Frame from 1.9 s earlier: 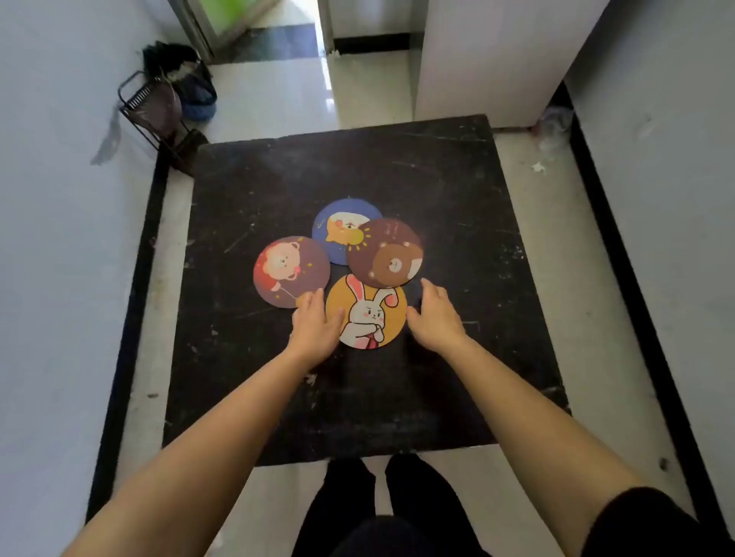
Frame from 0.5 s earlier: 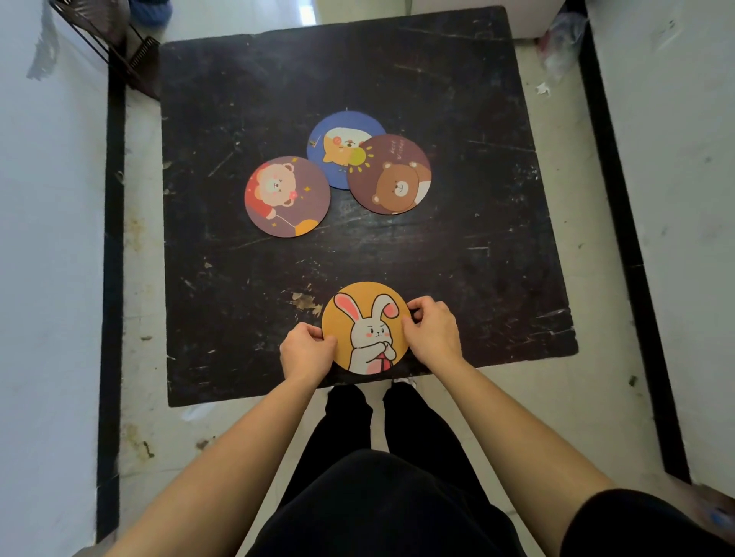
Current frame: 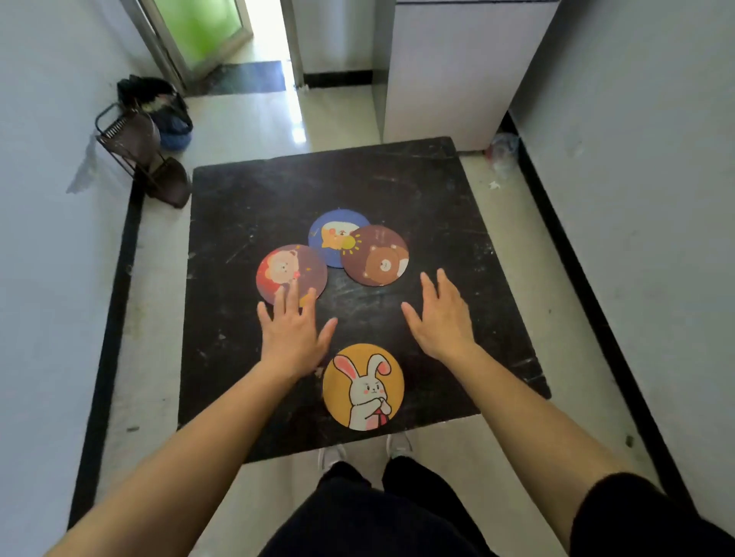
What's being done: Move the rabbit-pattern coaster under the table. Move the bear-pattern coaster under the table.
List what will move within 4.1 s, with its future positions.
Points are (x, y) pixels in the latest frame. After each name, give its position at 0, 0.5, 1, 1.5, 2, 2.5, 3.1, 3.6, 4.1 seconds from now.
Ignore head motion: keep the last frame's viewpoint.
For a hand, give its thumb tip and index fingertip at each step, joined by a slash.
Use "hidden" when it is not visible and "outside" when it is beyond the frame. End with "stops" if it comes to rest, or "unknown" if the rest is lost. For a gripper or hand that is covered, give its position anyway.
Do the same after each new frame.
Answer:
brown bear coaster with sun: (374, 255) (374, 255) (374, 255) (374, 255) (374, 255) (374, 255) (380, 249) (418, 247) (422, 244)
left hand: (332, 317)/(309, 288) (448, 142)/(407, 68) (679, 164)/(633, 113) (633, 148)/(589, 114) (489, 130)/(441, 121) (410, 201)/(378, 229) (383, 271)/(360, 290) (423, 276)/(414, 288) (428, 274)/(426, 288)
right hand: (407, 301)/(428, 273) (548, 145)/(610, 74) outside (704, 136)/outside (519, 95)/(518, 38) (393, 139)/(364, 112) (390, 229)/(378, 233) (412, 232)/(400, 233) (424, 228)/(406, 229)

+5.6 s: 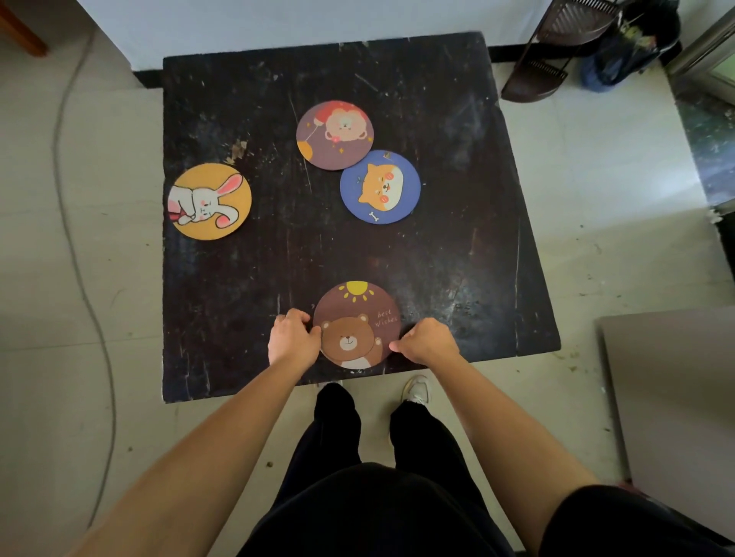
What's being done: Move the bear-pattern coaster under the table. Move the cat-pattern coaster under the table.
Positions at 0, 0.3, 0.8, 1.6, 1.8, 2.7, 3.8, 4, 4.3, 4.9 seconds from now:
blue cat coaster: (380, 187) (380, 187) (380, 187) (380, 187) (380, 187) (380, 187) (386, 179) (407, 179) (449, 166) (475, 179)
left hand: (316, 325)/(305, 317) (300, 155)/(272, 108) unknown
right hand: (390, 344)/(404, 347) (433, 177)/(470, 136) unknown

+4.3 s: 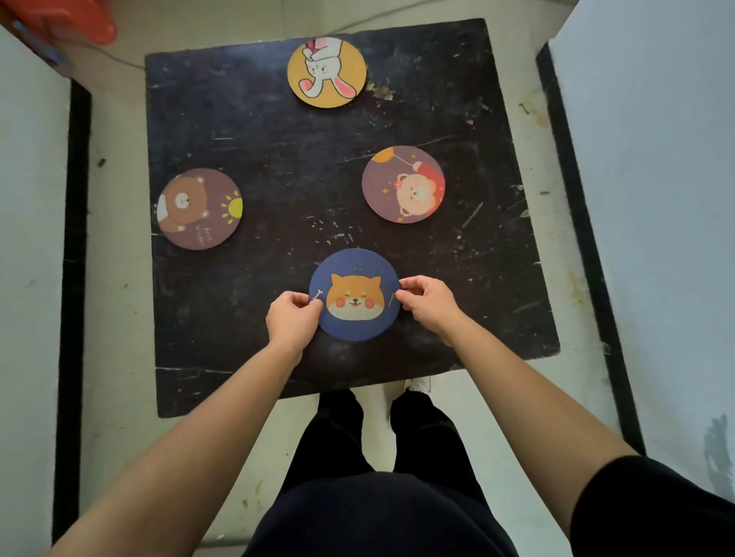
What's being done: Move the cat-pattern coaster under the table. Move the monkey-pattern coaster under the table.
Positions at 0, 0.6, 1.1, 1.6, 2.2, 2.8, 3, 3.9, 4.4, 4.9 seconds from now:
blue cat coaster: (355, 294) (357, 334) stops
purple monkey coaster with balloon: (403, 184) (403, 184) (403, 184) (403, 184) (403, 184) (403, 184) (403, 184) (403, 184) (414, 185) (479, 183)
left hand: (317, 299)/(313, 300) (320, 348)/(316, 347) (314, 284)/(291, 262) (414, 106)/(377, 33) (660, 109)/(624, 45) (633, 79)/(585, 39) (569, 53)/(515, 32) (420, 173)/(402, 210) (427, 214)/(417, 217) (496, 216)/(472, 225)
right hand: (399, 292)/(398, 284) (400, 323)/(401, 316) (418, 270)/(436, 248) (573, 105)/(665, 14) outside (695, 48)/outside (630, 26)/outside (413, 109)/(370, 86) (411, 151)/(397, 154) (479, 148)/(463, 148)

